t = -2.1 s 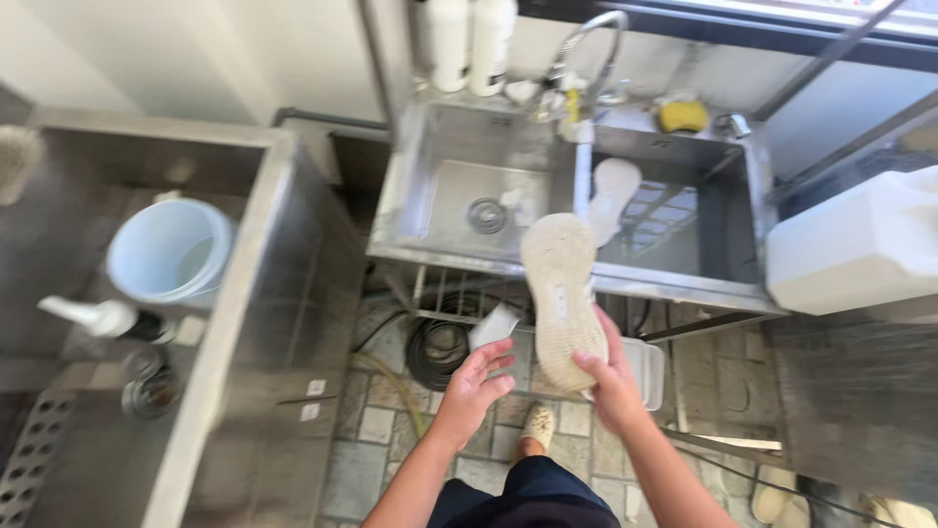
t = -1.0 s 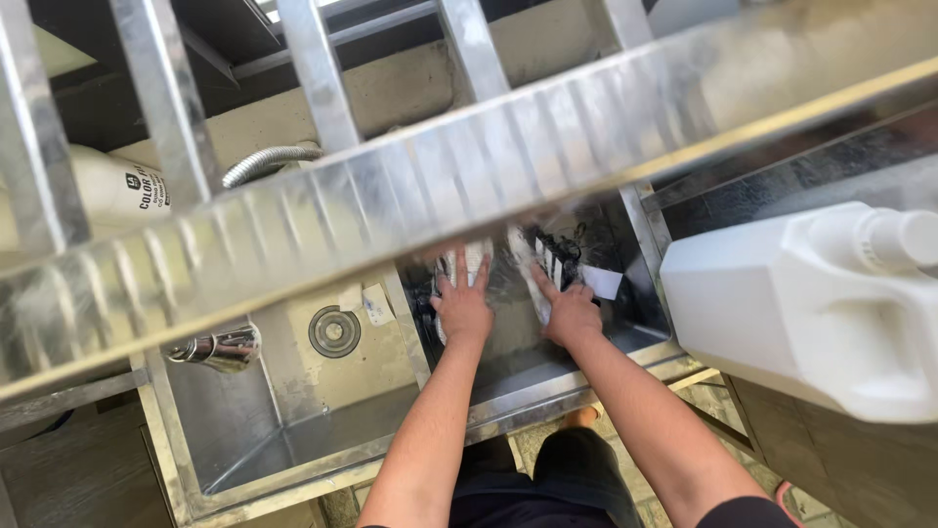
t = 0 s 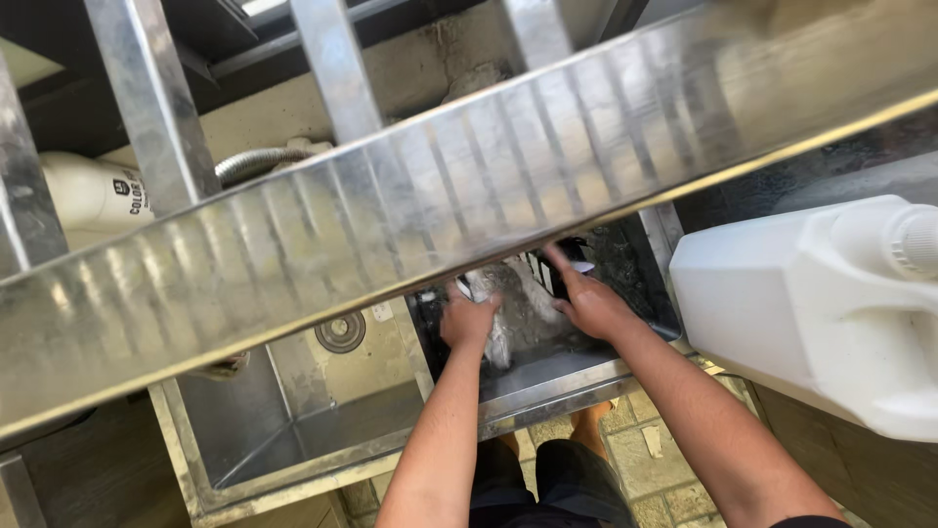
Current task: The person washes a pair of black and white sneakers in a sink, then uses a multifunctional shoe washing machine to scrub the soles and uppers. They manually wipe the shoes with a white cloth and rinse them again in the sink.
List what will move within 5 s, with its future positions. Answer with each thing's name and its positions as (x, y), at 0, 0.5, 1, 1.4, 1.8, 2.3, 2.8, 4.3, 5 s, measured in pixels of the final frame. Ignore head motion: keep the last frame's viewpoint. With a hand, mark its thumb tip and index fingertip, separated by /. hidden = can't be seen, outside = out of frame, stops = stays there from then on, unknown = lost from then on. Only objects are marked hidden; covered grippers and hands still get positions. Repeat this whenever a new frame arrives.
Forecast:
black and white sneaker with paper tag: (551, 274) (583, 267) (589, 269) (602, 280) (567, 247) (545, 233) (524, 244) (536, 217) (519, 254)
black and white sneaker: (484, 312) (488, 293) (491, 298) (502, 302) (487, 270) (459, 241) (451, 259) (498, 242) (437, 270)
left hand: (497, 296)/(455, 284) (512, 313)/(505, 269) (511, 304)/(508, 286) (520, 297)/(502, 276) (506, 311)/(487, 283) (490, 299)/(462, 267) (478, 305)/(456, 299) (498, 228)/(467, 223) (415, 255)/(426, 249)
right hand: (555, 303)/(548, 245) (578, 299)/(570, 261) (586, 305)/(568, 262) (591, 295)/(581, 267) (581, 299)/(579, 250) (554, 294)/(544, 253) (554, 281)/(550, 251) (530, 265)/(574, 226) (516, 311)/(519, 268)

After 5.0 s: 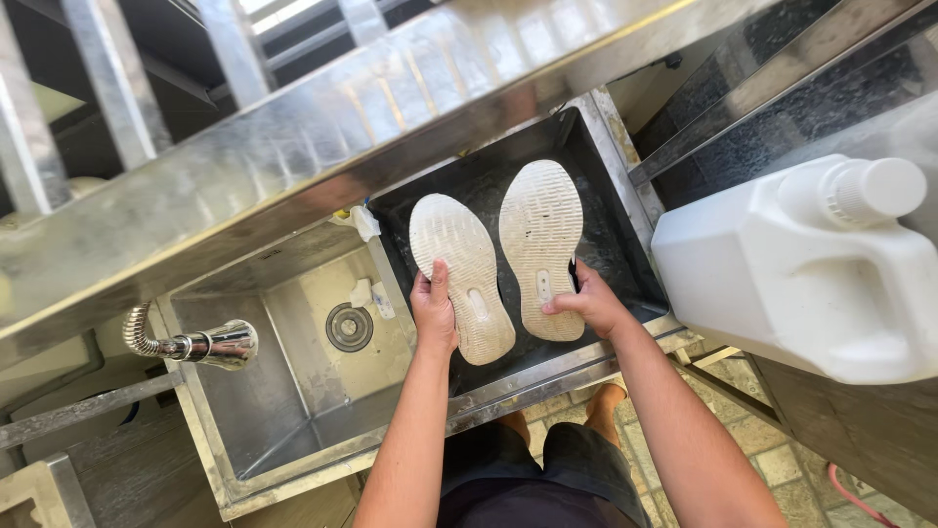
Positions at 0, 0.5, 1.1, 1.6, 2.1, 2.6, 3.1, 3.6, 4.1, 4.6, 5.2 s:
black and white sneaker with paper tag: (542, 246) (562, 278) (673, 287) (602, 296) (251, 431) outside (4, 341) (24, 315) stops
black and white sneaker: (460, 276) (419, 340) (490, 381) outside outside outside outside outside outside outside outside
pale blue plastic bucket: hidden hidden (57, 323) (57, 323) (57, 323) (57, 323) (57, 323) (57, 323) (57, 323) (63, 342) outside
left hand: (437, 263)/(447, 254) (419, 313)/(421, 290) (513, 319)/(490, 276) (364, 427)/(348, 391) outside outside outside (9, 499)/outside outside outside (98, 518)/outside
right hand: (548, 306)/(545, 261) (551, 345)/(550, 298) (647, 318)/(731, 279) (633, 315)/(664, 284) (303, 431)/(294, 405) outside (26, 325)/outside (67, 287)/(24, 246) (110, 262)/(108, 214) (148, 282)/(143, 267) (50, 433)/(54, 406)

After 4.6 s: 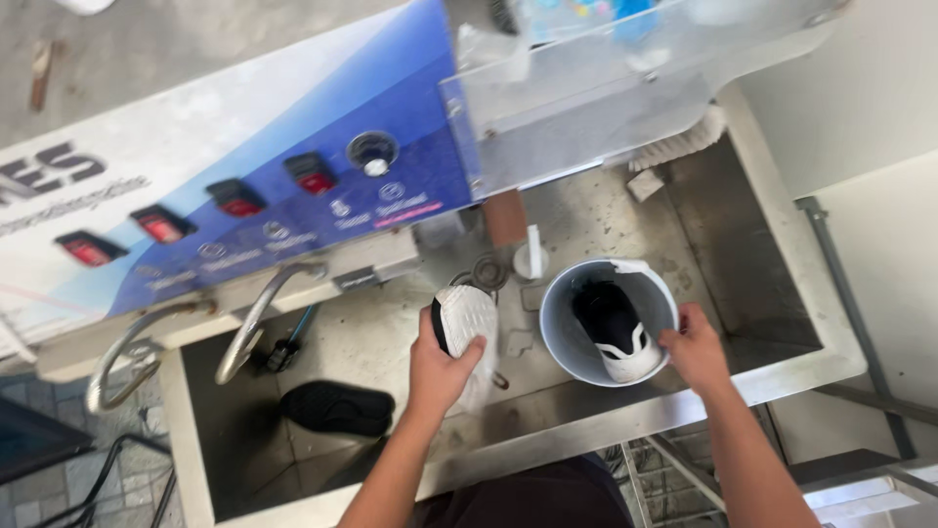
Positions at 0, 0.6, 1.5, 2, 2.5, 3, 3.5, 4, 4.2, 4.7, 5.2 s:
black and white sneaker with paper tag: (614, 329) (614, 329) (368, 412) (373, 407) (377, 396) (378, 398) (345, 409) (345, 409) (345, 409) (345, 409) (378, 396)
black and white sneaker: (465, 337) (371, 358) stops
pale blue plastic bucket: (608, 323) (471, 375) (423, 376) (434, 370) (412, 402) (413, 398) (433, 367) (455, 371) (471, 376) (453, 382) (476, 375)
left hand: (481, 337)/(447, 302) (424, 353)/(398, 322) (328, 464)/(323, 443) (333, 434)/(333, 432) (386, 410)/(389, 404) (397, 418)/(388, 411) (439, 386)/(439, 359) (460, 398)/(456, 369) (465, 381)/(471, 362) (448, 387)/(446, 382) (388, 384)/(385, 372)
right hand: (664, 336)/(672, 319) (537, 363)/(557, 350) (456, 346)/(486, 333) (476, 342)/(503, 332) (442, 374)/(467, 360) (433, 366)/(460, 352) (382, 335)/(412, 312) (380, 370)/(405, 321) (390, 383)/(421, 330) (369, 415)/(402, 346) (443, 407)/(449, 366)

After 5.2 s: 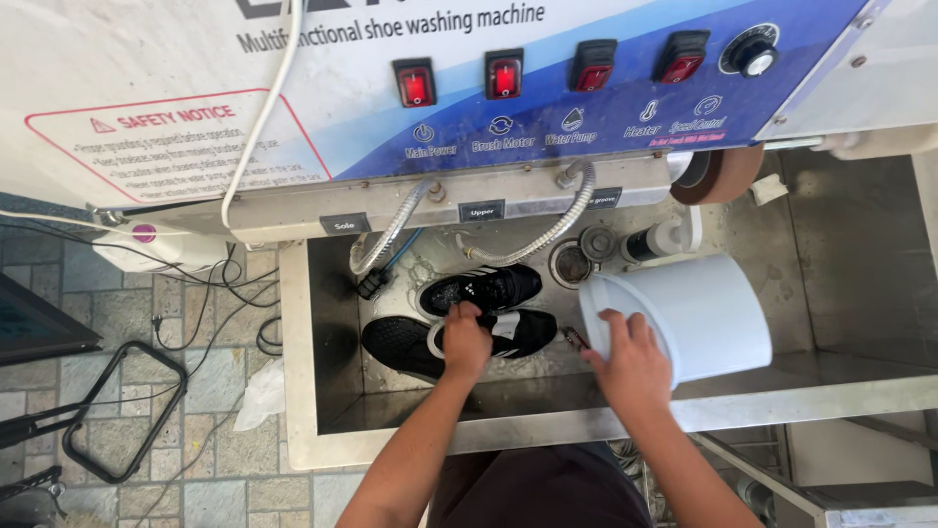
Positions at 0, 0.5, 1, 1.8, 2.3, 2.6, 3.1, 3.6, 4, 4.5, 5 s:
black and white sneaker with paper tag: (501, 334) (506, 335) (507, 343) (458, 303) (458, 269) (462, 274) (471, 272) (440, 261) (445, 256) (430, 295) (451, 296)
pale blue plastic bucket: (676, 323) (724, 317) (759, 327) (746, 312) stops
left hand: (480, 329)/(477, 316) (496, 362)/(488, 335) (500, 341)/(484, 334) (441, 311)/(449, 328) (447, 252)/(447, 237) (452, 283)/(453, 266) (451, 304)/(465, 276) (456, 291)/(453, 257) (464, 291)/(462, 270) (448, 271)/(449, 258) (453, 272)/(444, 241)
right hand: (584, 355)/(603, 314) (785, 330)/(812, 309) (803, 322)/(859, 295) (492, 316)/(474, 311) (504, 249)/(493, 241) (510, 272)/(503, 249) (512, 288)/(506, 255) (487, 266)/(488, 245) (482, 319)/(481, 255) (469, 264)/(468, 255) (534, 268)/(532, 274)

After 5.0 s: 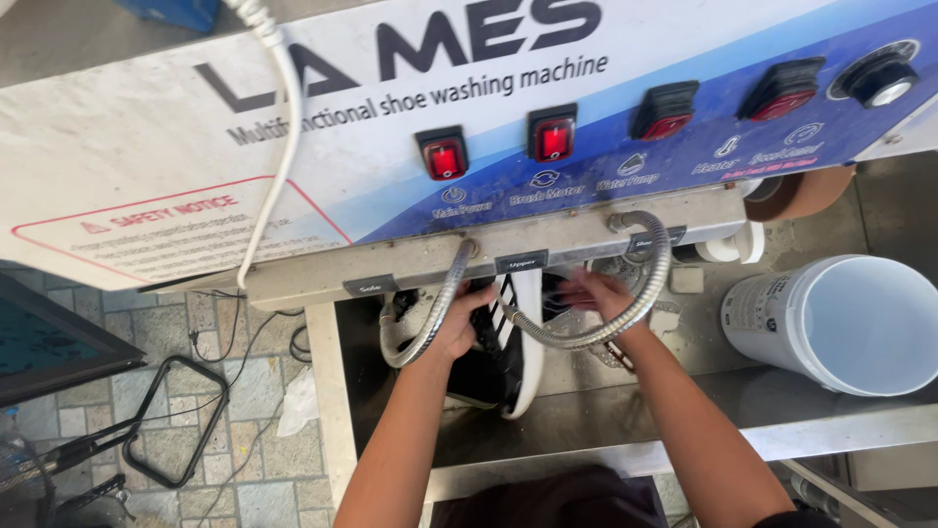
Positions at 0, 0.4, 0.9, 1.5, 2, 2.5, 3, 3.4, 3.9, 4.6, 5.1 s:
black and white sneaker with paper tag: (506, 337) (491, 355) (501, 357) (499, 355) (496, 353) (491, 355) (493, 337) (505, 325) (500, 315) (519, 362) (486, 318)
small white sponge block: (686, 279) (686, 279) (686, 279) (676, 272) (608, 277) (613, 277) (626, 291) (638, 304) (655, 322) stops
left hand: (496, 294)/(481, 258) (489, 329)/(488, 296) (493, 334)/(486, 301) (490, 333)/(483, 301) (489, 329)/(481, 297) (484, 327)/(477, 298) (492, 306)/(484, 289) (474, 283)/(473, 266) (447, 270)/(445, 252) (467, 369)/(468, 299) (473, 348)/(414, 313)
right hand: (578, 277)/(573, 280) (618, 283)/(633, 272) (599, 269)/(610, 252) (660, 269)/(702, 261) (594, 280)/(609, 265) (600, 286)/(617, 267) (629, 309)/(653, 280) (514, 313)/(505, 290) (520, 284)/(514, 269) (557, 313)/(519, 327) (542, 280)/(517, 281)

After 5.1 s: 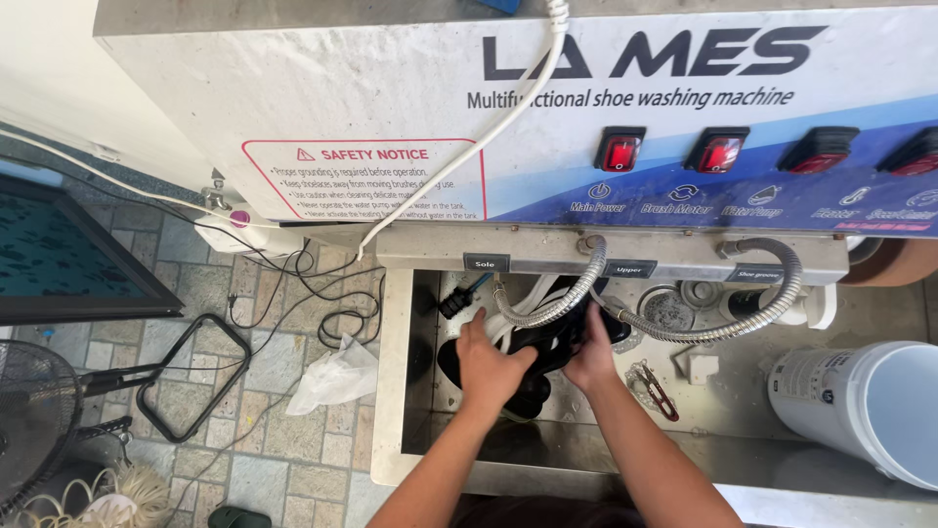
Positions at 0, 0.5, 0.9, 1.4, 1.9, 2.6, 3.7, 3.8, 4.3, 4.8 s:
black and white sneaker with paper tag: (542, 330) (566, 313) (556, 335) (567, 368) (542, 331) (561, 323) (576, 357) (583, 366) (690, 415) (726, 410)
left hand: (534, 353)/(483, 308) (584, 308)/(518, 276) (562, 362)/(524, 330) (546, 404)/(554, 384) (510, 318)/(542, 317) (523, 318)/(521, 305) (560, 388)/(565, 371) (580, 410)/(582, 390) (632, 467)/(625, 449) (678, 452)/(676, 440)
right hand: (599, 308)/(573, 304) (591, 256)/(565, 256) (588, 288)/(578, 279) (600, 313)/(575, 304) (560, 306)/(548, 305) (590, 310)/(575, 282) (604, 406)/(599, 333) (610, 429)/(610, 351) (698, 447)/(685, 393) (746, 450)/(731, 385)

